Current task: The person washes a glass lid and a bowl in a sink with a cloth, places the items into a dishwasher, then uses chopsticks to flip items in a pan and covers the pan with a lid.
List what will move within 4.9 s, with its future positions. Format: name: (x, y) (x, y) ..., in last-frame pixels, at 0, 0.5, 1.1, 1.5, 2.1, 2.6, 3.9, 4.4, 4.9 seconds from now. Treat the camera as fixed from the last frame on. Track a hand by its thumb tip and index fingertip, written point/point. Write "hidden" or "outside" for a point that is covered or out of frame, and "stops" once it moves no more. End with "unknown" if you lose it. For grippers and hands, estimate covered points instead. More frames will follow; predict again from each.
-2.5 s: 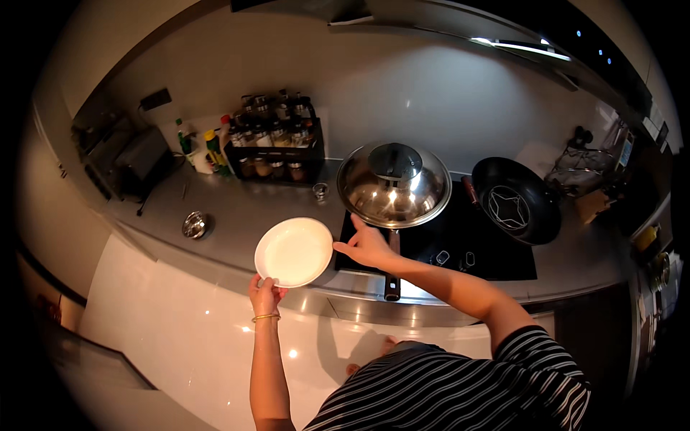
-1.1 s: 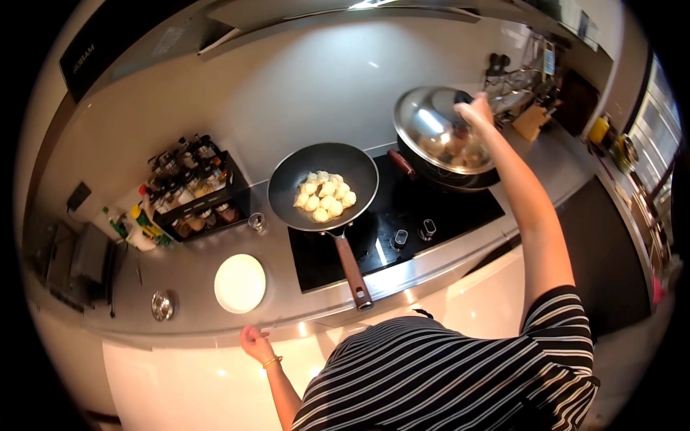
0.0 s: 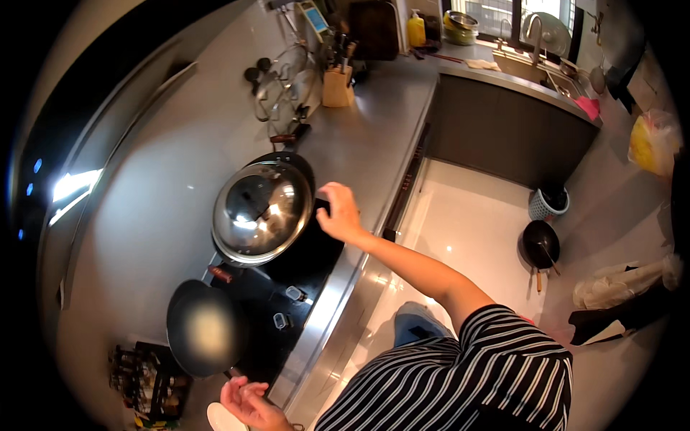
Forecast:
pair of red-brown chopsticks: (444, 57) (444, 57) (444, 57) (446, 56) (448, 54) (450, 52) (232, 398) outside (194, 429)
left hand: (246, 392)/(240, 383) (416, 209)/(417, 197) (428, 150)/(429, 148) (458, 132)/(453, 127) (462, 156)/(457, 154) (470, 136)/(465, 133) (307, 400)/(283, 401) outside outside/(202, 430)
right hand: (325, 207)/(326, 189) (423, 198)/(416, 185) (461, 76)/(462, 72) unknown

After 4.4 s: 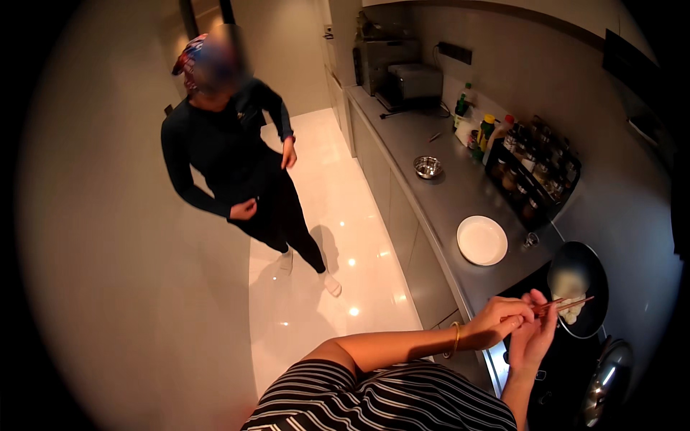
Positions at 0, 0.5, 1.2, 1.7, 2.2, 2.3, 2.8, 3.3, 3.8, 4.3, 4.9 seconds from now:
white plate: (482, 240) (482, 240) (482, 240) (482, 240) (482, 240) (482, 240) (482, 240) (482, 240) (465, 240) (475, 246) (480, 251)
pair of red-brown chopsticks: (558, 305) (564, 301) (565, 293) (565, 300) (564, 306) (564, 305) (562, 297) (489, 265) (436, 242) (430, 246) (427, 248)
left hand: (518, 324)/(528, 321) (553, 290)/(550, 296) (558, 292)/(555, 290) (554, 303)/(554, 301) (553, 309)/(553, 306) (553, 308)/(553, 305) (551, 301)/(550, 298) (490, 202)/(485, 202) (444, 231)/(442, 228) (454, 231)/(453, 230) (458, 222)/(452, 227)
right hand: (555, 303)/(539, 295) (560, 313)/(554, 300) (520, 338)/(519, 337) (521, 331)/(519, 328) (522, 330)/(521, 328) (523, 330)/(521, 328) (520, 329)/(521, 329) (522, 337)/(524, 338) (518, 344)/(521, 345) (520, 344)/(523, 345) (518, 351)/(522, 350)

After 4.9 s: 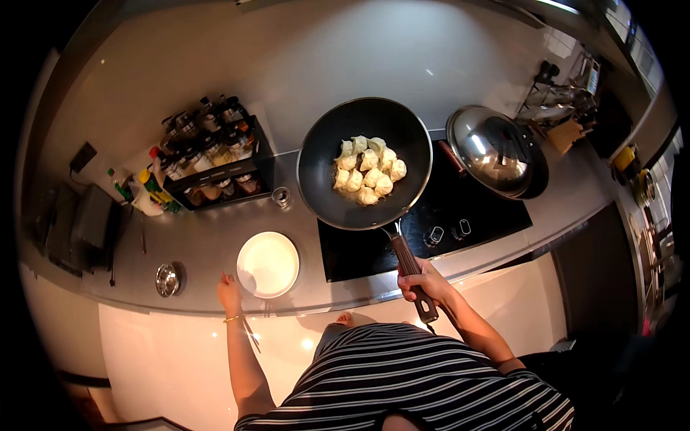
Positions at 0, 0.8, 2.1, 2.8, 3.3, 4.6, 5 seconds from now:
black frying pan with wooden handle: (364, 164) (286, 218) (379, 179) (372, 174) (360, 163) (378, 162) (380, 167)
pair of red-brown chopsticks: (248, 329) (288, 304) (312, 240) (310, 250) (326, 243) (339, 229) (344, 232)
left hand: (230, 275)/(233, 281) (289, 320)/(287, 315) (294, 285)/(295, 272) (288, 289)/(291, 274) (310, 281)/(310, 269) (323, 260)/(323, 248) (330, 260)/(332, 250)
right hand: (401, 283)/(402, 273) (355, 326)/(354, 315) (401, 277)/(397, 272) (385, 287)/(382, 280) (394, 292)/(388, 279) (391, 265)/(391, 257) (389, 267)/(389, 260)

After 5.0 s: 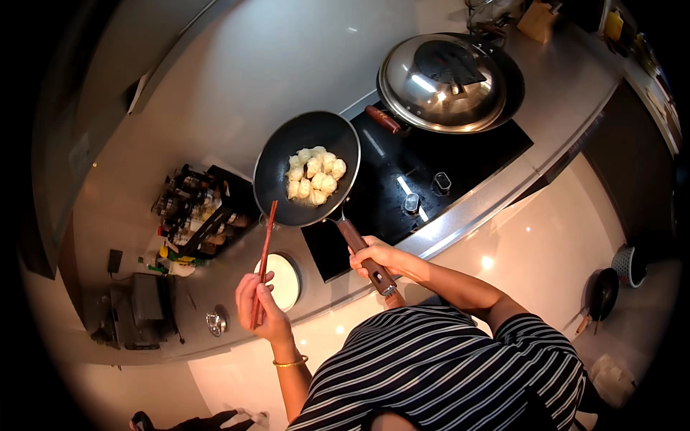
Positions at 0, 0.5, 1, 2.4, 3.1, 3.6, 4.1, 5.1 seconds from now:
pair of red-brown chopsticks: (264, 259) (356, 283) (367, 304) (261, 260) (311, 222) (320, 216) (325, 214) (326, 202)
left hand: (257, 286)/(258, 277) (370, 270)/(361, 275) (382, 270)/(379, 267) (226, 260)/(245, 264) (310, 219)/(309, 225) (322, 221)/(319, 221) (330, 218)/(326, 218) (331, 207)/(327, 208)
right hand: (353, 261)/(355, 252) (362, 245)/(361, 249) (364, 255)/(366, 263) (357, 264)/(359, 264) (358, 264)/(360, 268) (364, 260)/(367, 268) (393, 263)/(397, 267) (401, 269)/(405, 271)

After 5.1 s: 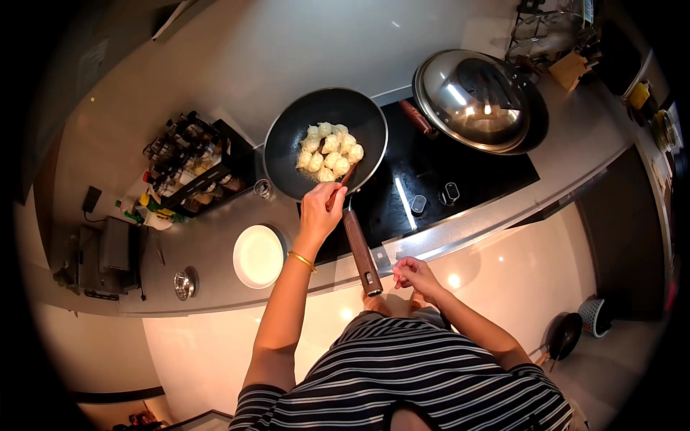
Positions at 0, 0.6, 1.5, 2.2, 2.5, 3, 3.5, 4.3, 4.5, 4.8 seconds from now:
pair of red-brown chopsticks: (342, 184) (353, 184) (355, 189) (270, 180) (265, 158) (264, 159) (266, 165) (267, 158) (273, 153) (258, 150)
left hand: (346, 190)/(341, 191) (356, 196)/(351, 193) (363, 203)/(359, 201) (261, 185)/(263, 186) (250, 153)/(252, 155) (248, 152)/(248, 155) (252, 160)/(254, 163) (250, 154)/(251, 157) (258, 149)/(259, 152) (243, 141)/(245, 144)
right hand: (396, 267)/(398, 270) (377, 264)/(375, 265) (353, 244)/(352, 246) (362, 242)/(365, 245) stops

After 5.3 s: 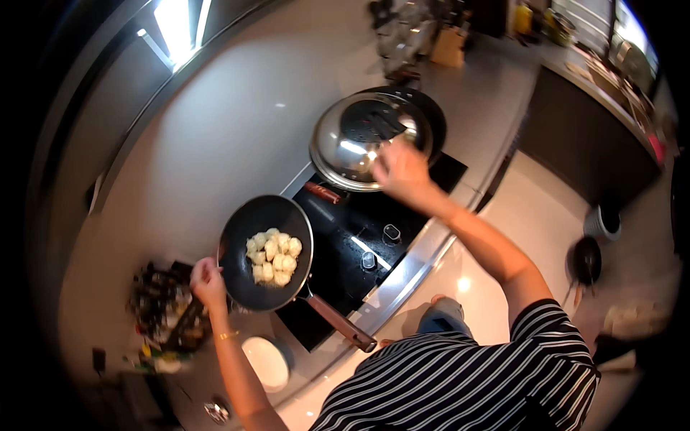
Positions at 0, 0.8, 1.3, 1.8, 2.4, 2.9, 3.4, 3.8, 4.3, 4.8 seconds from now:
domed steel lid with black handle: (370, 140) (268, 183) (262, 251) (263, 257) (262, 268) stops
pair of red-brown chopsticks: (218, 262) (227, 331) (239, 393) (240, 387) (247, 379) (270, 372) stops
left hand: (207, 263)/(208, 261) (231, 338)/(230, 337) (249, 399)/(247, 398) (248, 391)/(246, 390) (252, 391)/(251, 386) (294, 372)/(288, 370) (323, 391)/(307, 383) (405, 428)/(407, 427) outside outside
right hand: (376, 171)/(384, 157) (271, 151)/(259, 131) (247, 231)/(242, 222) (249, 234)/(247, 222) (248, 229)/(244, 214) (465, 291)/(466, 287) (469, 294)/(467, 291) (405, 351)/(404, 346) (372, 406)/(376, 402) outside

